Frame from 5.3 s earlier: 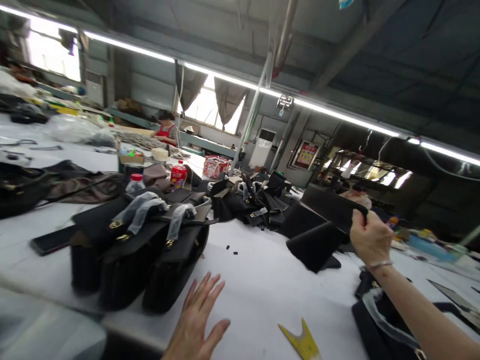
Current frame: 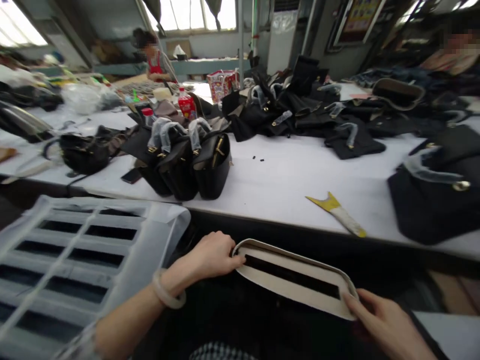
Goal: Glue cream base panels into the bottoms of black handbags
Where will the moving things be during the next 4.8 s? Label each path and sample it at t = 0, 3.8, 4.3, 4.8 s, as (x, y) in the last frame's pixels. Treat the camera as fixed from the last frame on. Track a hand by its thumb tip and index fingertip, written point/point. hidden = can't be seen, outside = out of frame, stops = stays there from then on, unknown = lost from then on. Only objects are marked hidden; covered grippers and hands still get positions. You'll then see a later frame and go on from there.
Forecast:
black handbag with slotted cream bottom: (293, 282) hidden hidden outside
cream base panel with grey center: hidden hidden outside (247, 301)

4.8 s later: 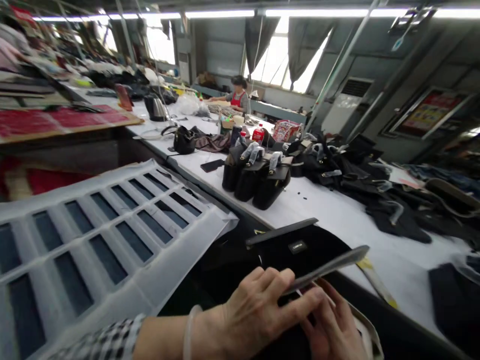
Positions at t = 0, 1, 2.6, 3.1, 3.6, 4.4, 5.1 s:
black handbag with slotted cream bottom: (341, 322) (328, 307) (309, 292) (308, 289) (302, 283) (305, 287) (304, 289)
cream base panel with grey center: (319, 272) hidden hidden hidden (308, 283) stops
left hand: (293, 311)/(323, 299) (287, 273)/(286, 244) (288, 276)/(280, 247) (284, 280)/(280, 246) (284, 277)/(282, 247) (288, 254)/(286, 252) (279, 251)/(284, 267)

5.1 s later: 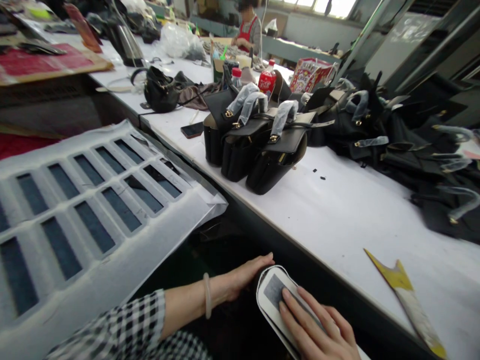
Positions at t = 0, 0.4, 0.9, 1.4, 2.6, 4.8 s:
black handbag with slotted cream bottom: (300, 322) (301, 323) (307, 334) (312, 340) stops
cream base panel with grey center: (306, 318) (308, 321) (315, 331) (321, 338) (324, 343) (323, 335)
left hand: (273, 255)/(278, 273) (270, 256)/(278, 275) (279, 257)/(283, 276) (292, 282)/(291, 281) (303, 281)/(297, 279) (260, 260)/(275, 279)
right hand: (306, 335)/(280, 306) (298, 331)/(279, 306) (301, 338)/(278, 307) (303, 342)/(278, 305) (303, 344)/(279, 303) (304, 332)/(281, 296)

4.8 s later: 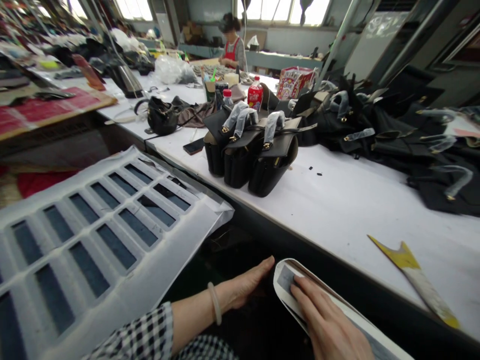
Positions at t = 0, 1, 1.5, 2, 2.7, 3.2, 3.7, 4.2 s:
black handbag with slotted cream bottom: (330, 322) (325, 322) (325, 318) (322, 315) (323, 313) (329, 322) (332, 321) outside
cream base panel with grey center: (336, 315) (333, 317) (333, 314) (328, 311) (328, 309) (336, 319) (339, 315) (366, 343)
left hand: (271, 256)/(288, 274) (273, 259)/(288, 275) (274, 260)/(286, 267) (277, 266)/(283, 258) (284, 265)/(282, 257) (277, 257)/(285, 258) (278, 262)/(283, 257) (308, 289)/(351, 292)
right hand: (319, 316)/(294, 286) (289, 284)/(285, 273) (287, 284)/(283, 271) (284, 287)/(282, 274) (286, 288)/(288, 279) (290, 286)/(287, 269) (294, 291)/(278, 269) (350, 300)/(340, 283)

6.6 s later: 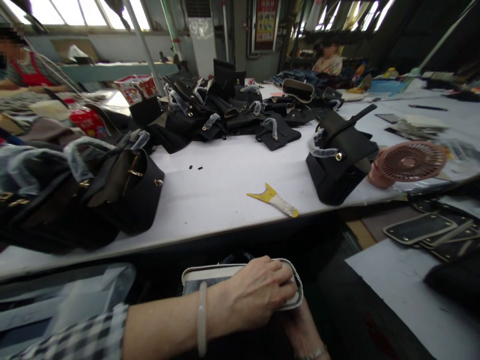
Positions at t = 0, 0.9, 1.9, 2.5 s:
black handbag with slotted cream bottom: (244, 298) (243, 301) (236, 312) (235, 309)
cream base panel with grey center: (244, 285) (241, 289) (236, 296) (234, 293)
left hand: (280, 304)/(290, 296) (280, 303)/(285, 297) (270, 284)/(274, 286) (261, 285)/(263, 285)

